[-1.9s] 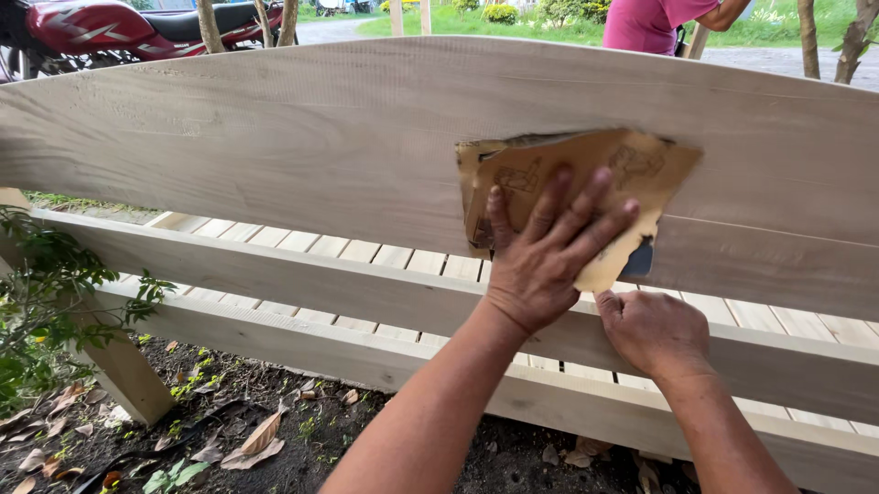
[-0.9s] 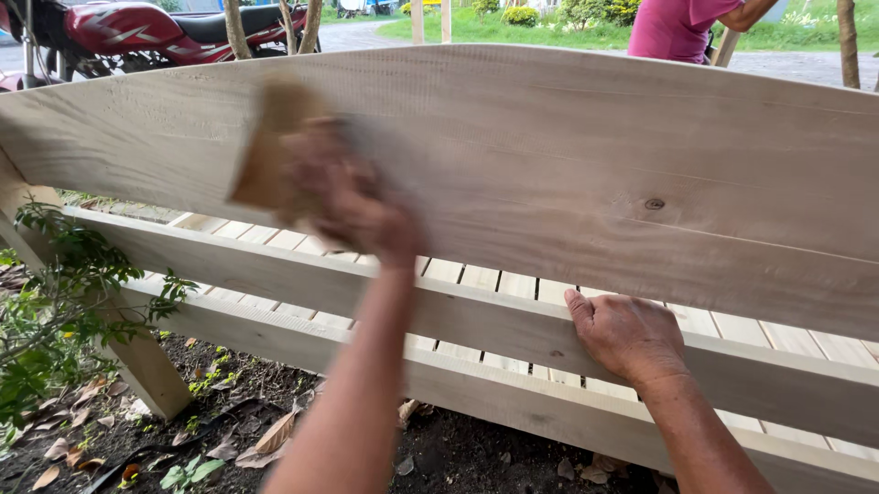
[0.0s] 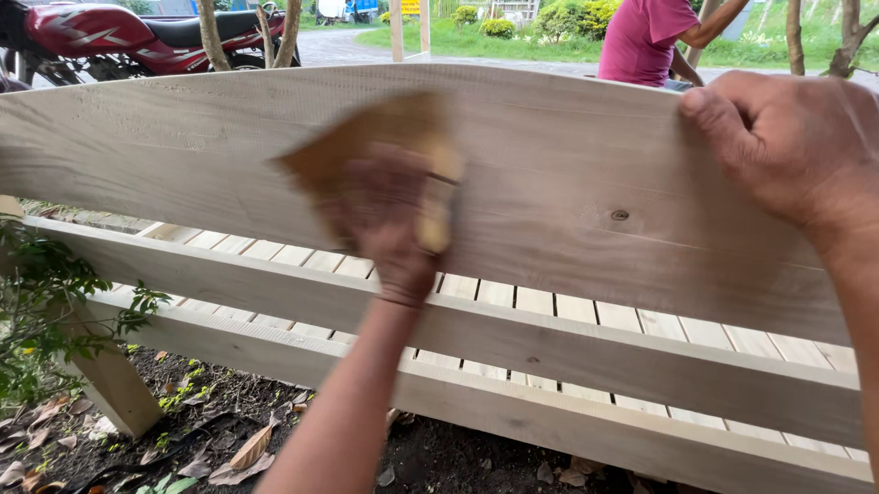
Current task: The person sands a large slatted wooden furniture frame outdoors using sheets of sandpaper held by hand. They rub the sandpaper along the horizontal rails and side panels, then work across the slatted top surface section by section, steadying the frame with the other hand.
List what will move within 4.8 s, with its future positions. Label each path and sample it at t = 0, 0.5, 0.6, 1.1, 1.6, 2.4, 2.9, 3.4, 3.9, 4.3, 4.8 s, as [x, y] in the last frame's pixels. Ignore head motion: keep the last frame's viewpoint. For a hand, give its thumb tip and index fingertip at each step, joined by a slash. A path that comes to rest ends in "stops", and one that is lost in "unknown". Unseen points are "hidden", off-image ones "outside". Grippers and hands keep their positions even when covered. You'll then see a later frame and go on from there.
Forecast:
bunch of sandpaper sheets, dark grit with tan backing: [378, 167] [435, 219] [305, 198] [541, 128] [592, 105] [284, 217] [198, 213] [165, 219] [120, 202] [74, 126] [66, 116]
left hand: [426, 208]/[413, 164] [490, 250]/[471, 212] [363, 198]/[321, 180] [548, 205]/[585, 142] [600, 175]/[648, 102] [340, 212]/[281, 216] [251, 211]/[254, 218] [204, 215]/[217, 229] [155, 186]/[190, 207] [113, 133]/[119, 178] [170, 135]/[163, 163]
right hand: [692, 100]/[712, 122] [630, 77]/[685, 134] [630, 75]/[685, 127] outside/[643, 59] [698, 29]/[678, 71] [649, 66]/[668, 110] [655, 117]/[644, 172] [584, 137]/[608, 199] [449, 104]/[498, 168] [464, 161]/[512, 218] [474, 250]/[508, 315]

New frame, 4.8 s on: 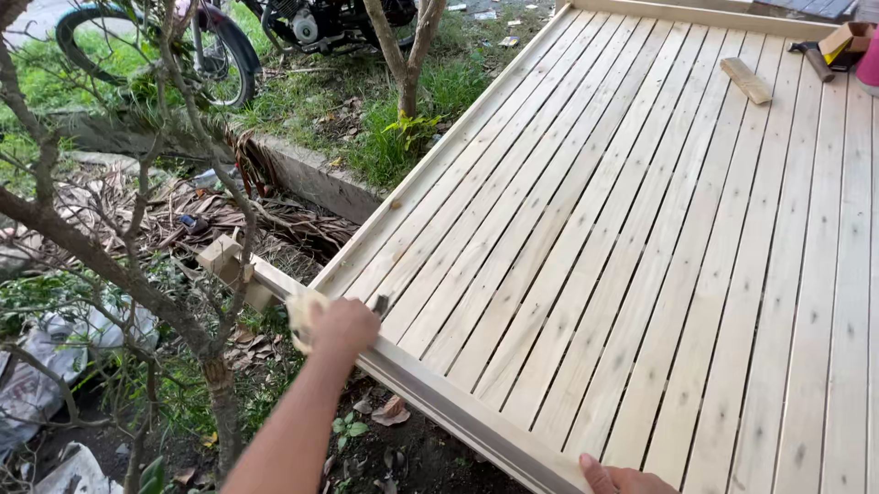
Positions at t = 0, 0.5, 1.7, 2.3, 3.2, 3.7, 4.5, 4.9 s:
bunch of sandpaper sheets, dark grit with tan backing: [319, 316] [411, 351] [290, 298] [348, 355] [432, 334] [443, 319] [374, 340] [341, 349]
left hand: [377, 324]/[372, 341] [434, 375]/[416, 366] [357, 350]/[344, 356] [360, 375]/[343, 376] [431, 320]/[430, 339] [426, 282]/[433, 294] [330, 264]/[324, 267] [320, 270]/[318, 276]
right hand: [586, 451]/[600, 491] [530, 408]/[526, 418] [502, 404]/[502, 414] [494, 409]/[487, 426] [471, 357]/[476, 374] [469, 305]/[462, 320] [365, 357]/[362, 362] [337, 347]/[335, 353]

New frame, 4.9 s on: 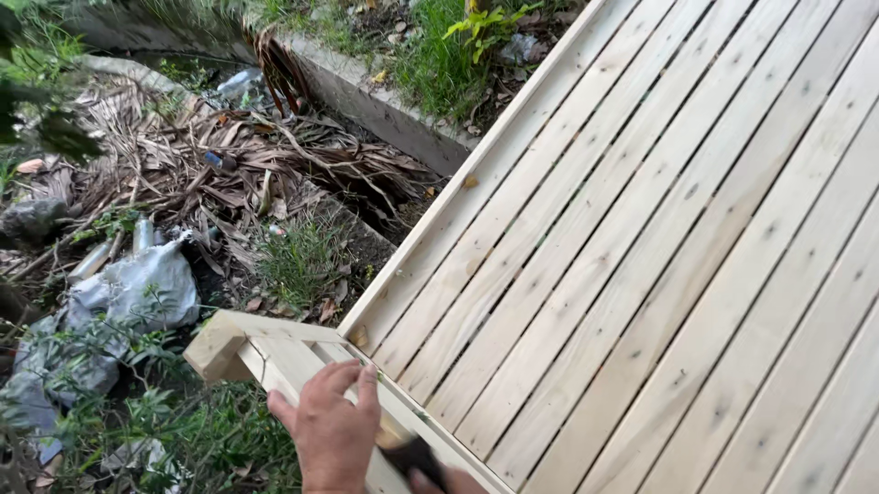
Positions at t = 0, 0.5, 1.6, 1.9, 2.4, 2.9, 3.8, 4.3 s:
bunch of sandpaper sheets, dark grit with tan backing: [405, 453] [318, 364] [439, 471] [431, 452] outside outside outside outside
left hand: [373, 371]/[370, 372] [377, 367]/[372, 367] [384, 361]/[378, 357] [386, 358]/[375, 359] [384, 360]/[377, 366] [403, 389]/[392, 397] [475, 445]/[472, 442] [468, 445]/[463, 439]
right hand: [401, 462]/[397, 447] [330, 415]/[320, 391] [430, 477]/[426, 484] [446, 483]/outside outside outside outside outside

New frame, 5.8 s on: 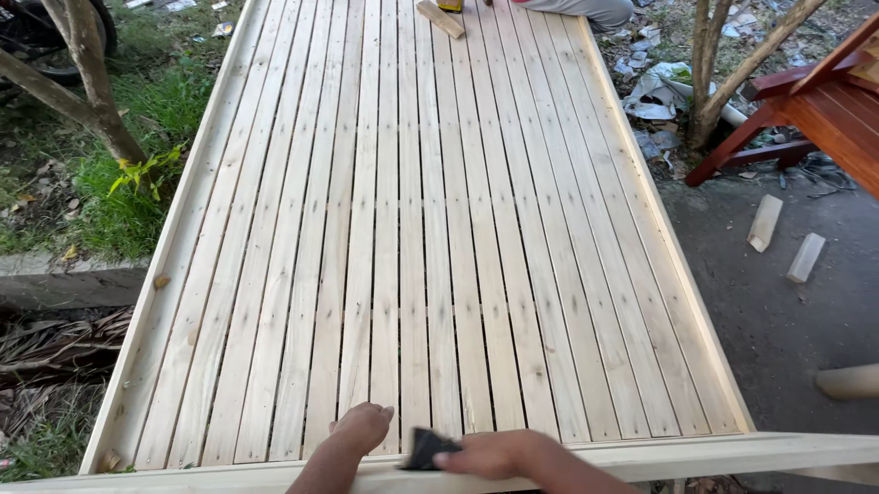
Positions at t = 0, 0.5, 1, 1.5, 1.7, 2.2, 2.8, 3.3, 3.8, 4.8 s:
bunch of sandpaper sheets, dark grit with tan backing: [430, 449] [430, 447] [592, 429] [748, 416] [581, 425] [621, 421] [595, 430] [589, 437] [686, 410] [736, 378]
left hand: [390, 408]/[384, 415] [385, 406]/[372, 408] [413, 393]/[402, 395] [513, 402]/[495, 410] [514, 394]/[498, 406] [522, 392]/[504, 411] [518, 385]/[507, 396] [485, 375]/[477, 389] [506, 387]/[489, 398] [630, 366]/[633, 383]
right hand: [458, 457]/[479, 466] [461, 451]/[483, 458] [609, 439]/[613, 442] [730, 424]/[734, 437] [622, 436]/[628, 442] [659, 437]/[660, 449] [588, 470]/[570, 430] [576, 446]/[569, 435] [688, 417]/[699, 444] [753, 344]/[724, 362]

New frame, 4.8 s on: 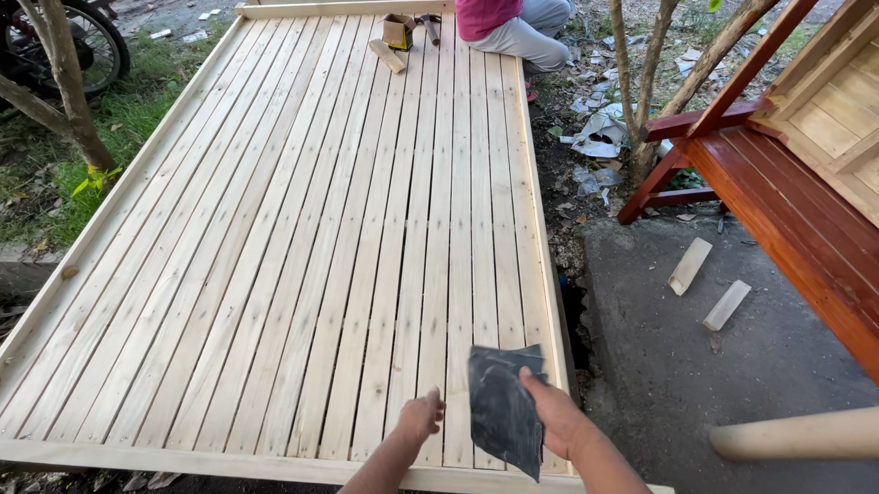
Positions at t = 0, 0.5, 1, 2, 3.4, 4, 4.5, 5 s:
bunch of sandpaper sheets, dark grit with tan backing: [505, 406] [615, 346] [628, 285] [474, 240] [333, 346] [334, 280] [363, 303] [363, 289]
left hand: [438, 388]/[447, 407] [514, 350]/[504, 358] [532, 350]/[497, 357] [450, 258]/[451, 265] [351, 355]/[335, 339] [352, 290]/[350, 280] [377, 304]/[378, 295] [379, 291]/[380, 286]
right hand: [524, 372]/[505, 389] [637, 310]/[613, 327] [647, 248]/[631, 269] [475, 210]/[469, 231] [364, 259]/[356, 244] [367, 265]/[360, 245] [368, 259]/[360, 249] [383, 245]/[377, 238]

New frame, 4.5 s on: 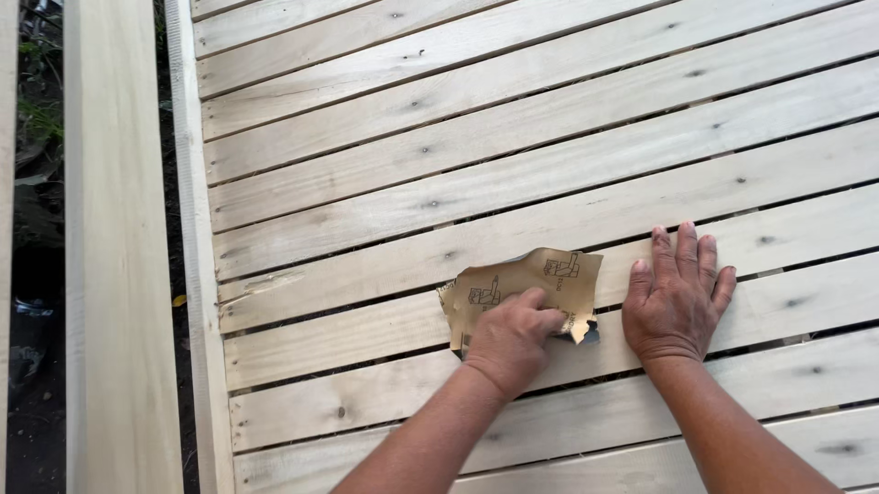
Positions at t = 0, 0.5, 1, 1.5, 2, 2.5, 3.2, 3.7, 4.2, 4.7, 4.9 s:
bunch of sandpaper sheets, dark grit with tan backing: [522, 299] [557, 281] [547, 284] [554, 284] [558, 283] [537, 289] [513, 298] [487, 303] [478, 306] [516, 299] [436, 320]
left hand: [529, 333]/[550, 326] [564, 320]/[578, 316] [551, 321]/[566, 313] [562, 318]/[580, 314] [570, 321]/[585, 314] [549, 328]/[561, 323] [550, 320]/[571, 318] [533, 325]/[552, 325] [519, 326]/[537, 317] [550, 316]/[567, 312] [494, 329]/[508, 332]
right hand: [637, 264]/[660, 230] [694, 282]/[710, 258] [683, 283]/[704, 252] [681, 284]/[703, 251] [683, 283]/[705, 250] [686, 284]/[706, 254] [685, 283]/[706, 254] [687, 280]/[708, 253] [690, 283]/[713, 256] stops

